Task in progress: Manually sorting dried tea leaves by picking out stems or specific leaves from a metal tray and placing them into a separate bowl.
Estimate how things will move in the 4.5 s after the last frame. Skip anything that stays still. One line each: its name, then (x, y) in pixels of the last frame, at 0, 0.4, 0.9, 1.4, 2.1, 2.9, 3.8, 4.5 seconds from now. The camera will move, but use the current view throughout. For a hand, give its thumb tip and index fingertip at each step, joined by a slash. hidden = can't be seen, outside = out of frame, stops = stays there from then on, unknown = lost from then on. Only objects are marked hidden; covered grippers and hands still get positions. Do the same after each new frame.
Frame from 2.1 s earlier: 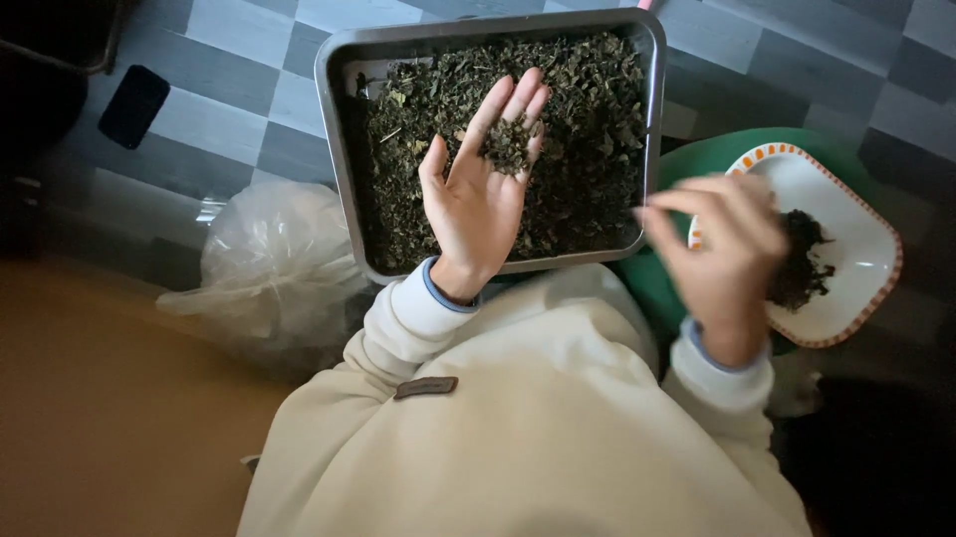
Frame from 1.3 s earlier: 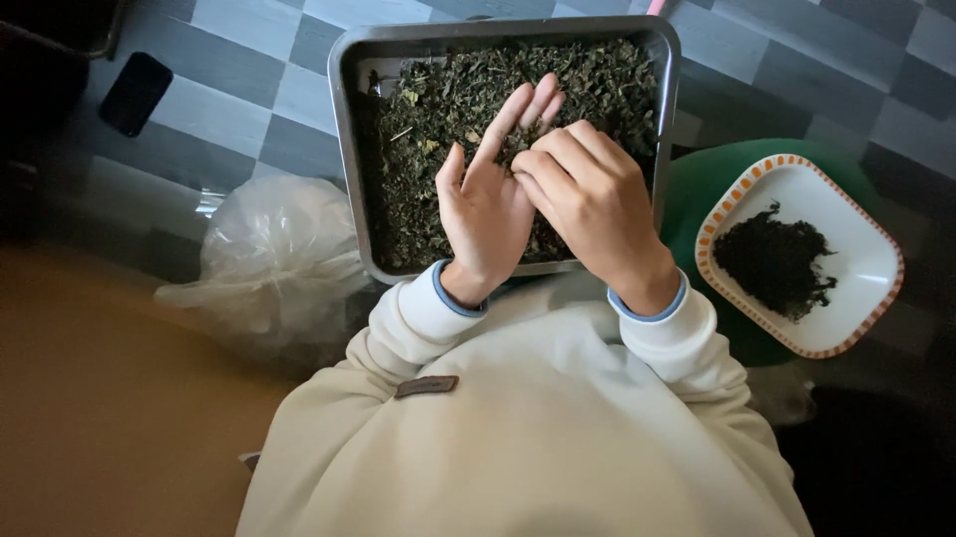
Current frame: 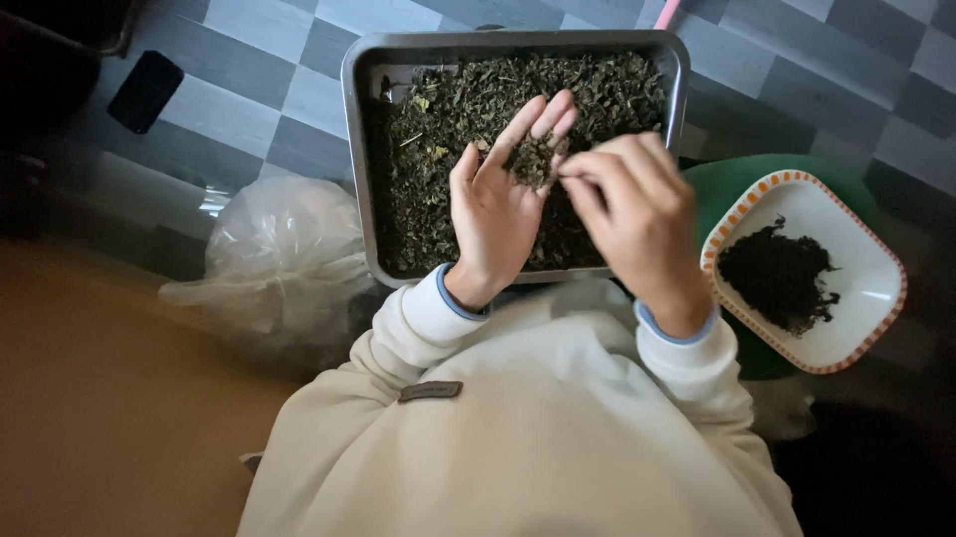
left hand: (474, 141)/(544, 97) (487, 138)/(534, 99) (559, 158)/(581, 108) (553, 216)/(568, 161) (531, 211)/(521, 174) (538, 214)/(527, 165) (542, 217)/(527, 168) (539, 212)/(528, 178)
right hand: (569, 165)/(573, 170) (812, 241)/(810, 247) (846, 293)/(848, 286) (762, 240)/(764, 256) (563, 185)/(579, 137) (557, 152)/(561, 136) (547, 121)/(546, 129) (630, 163)/(634, 161)

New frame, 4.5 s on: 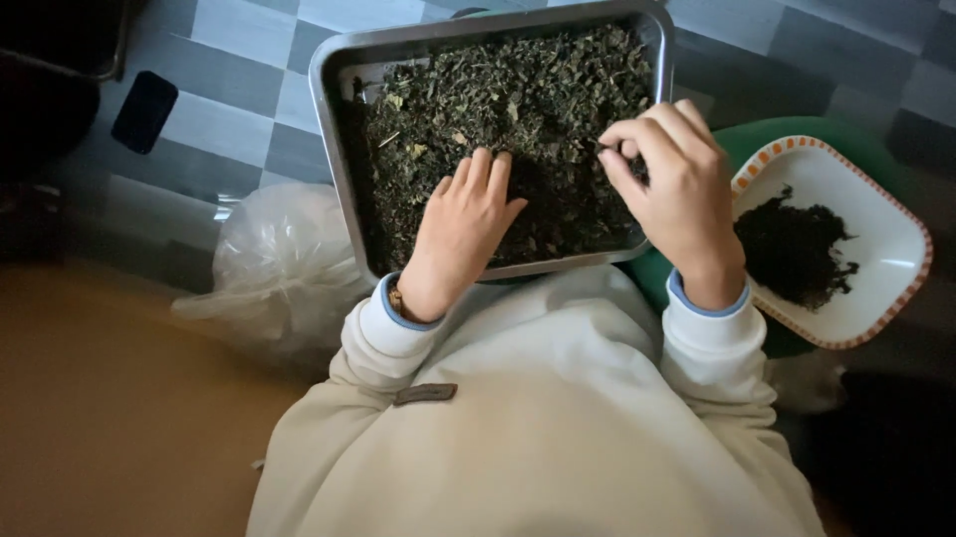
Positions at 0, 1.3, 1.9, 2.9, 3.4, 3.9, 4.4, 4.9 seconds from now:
dried tea leaf with stem: hidden hidden hidden (530, 147) (532, 153) (531, 149) (554, 144) (548, 161)
left hand: (519, 201)/(503, 166) (530, 200)/(514, 181) (528, 202)/(513, 182) (521, 161)/(527, 140) (523, 164)/(531, 144) (514, 159)/(524, 135) (522, 160)/(529, 138) (539, 172)/(541, 160)
right hand: (605, 142)/(607, 140) (595, 156)/(615, 143) (516, 113)/(517, 94) (541, 139)/(525, 129) (545, 137)/(536, 132) (542, 134)/(534, 133) (562, 144)/(554, 137) (557, 161)/(551, 153)

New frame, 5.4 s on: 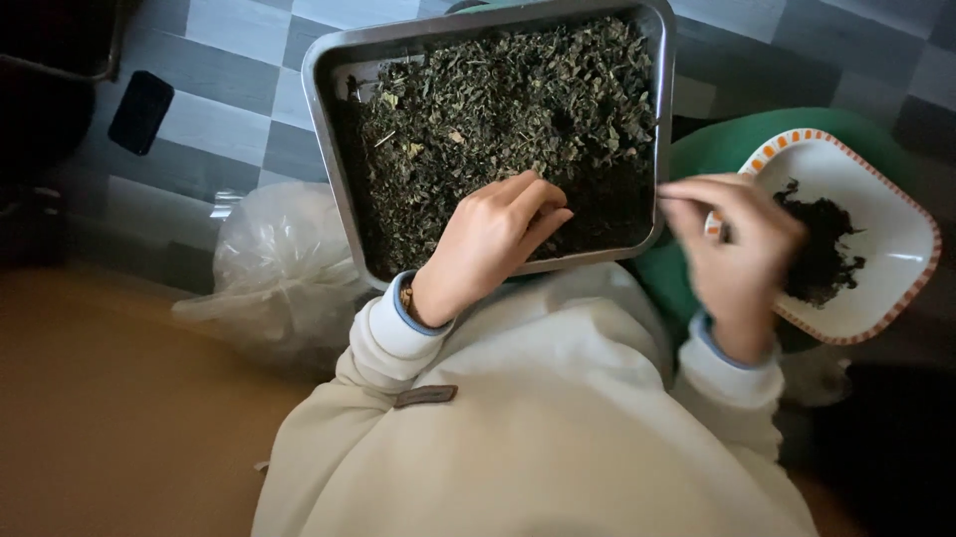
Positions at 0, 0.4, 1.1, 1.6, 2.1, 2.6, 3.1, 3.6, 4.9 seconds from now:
left hand: (566, 211)/(556, 205) (568, 219)/(553, 206) (531, 194)/(501, 135) (532, 201)/(501, 133) (530, 208)/(508, 142) (530, 203)/(518, 160) (550, 184)/(539, 161) (527, 197)/(523, 181) (525, 190)/(520, 185)
right hand: (675, 187)/(669, 192) (843, 232)/(837, 222) (544, 102)/(550, 45) (518, 119)/(508, 87) (549, 180)/(532, 162) (587, 179)/(582, 150) (578, 154)/(568, 130) (579, 154)/(574, 132) (601, 170)/(610, 147)

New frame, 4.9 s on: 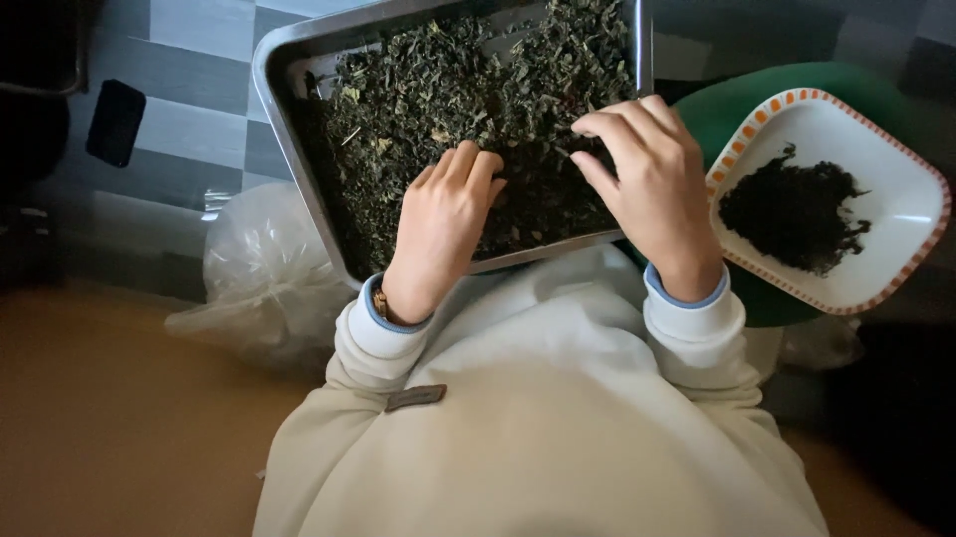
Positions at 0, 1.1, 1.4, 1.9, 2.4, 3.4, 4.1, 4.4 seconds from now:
small dried tea leaf fragment: hidden hidden (510, 169) (539, 181) hidden hidden hidden hidden
curled dried tea leaf: hidden hidden hidden hidden hidden hidden (567, 71) (511, 135)
left hand: (496, 179)/(490, 174) (494, 169)/(490, 170) (502, 171)/(502, 163) (496, 171)/(515, 177) (489, 172)/(484, 170) (520, 189)/(508, 168) (522, 183)/(508, 167) (510, 166)/(497, 140)
right hand: (573, 151)/(579, 127) (556, 135)/(555, 138) (559, 128)/(565, 131) (547, 169)/(547, 172) (765, 168)/(756, 175) (595, 78)/(606, 37) (556, 75)/(560, 63) (523, 126)/(517, 117)

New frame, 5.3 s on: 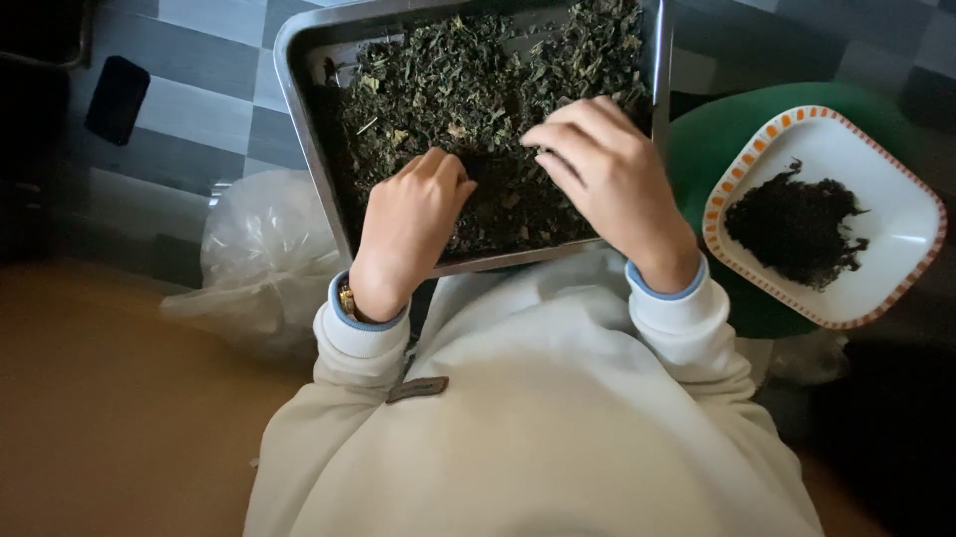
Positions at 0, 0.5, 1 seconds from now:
left hand: (470, 186)/(450, 190) (486, 183)/(467, 182) (490, 173)/(472, 177)
right hand: (539, 148)/(534, 136) (545, 143)/(526, 149) (539, 161)/(540, 162)

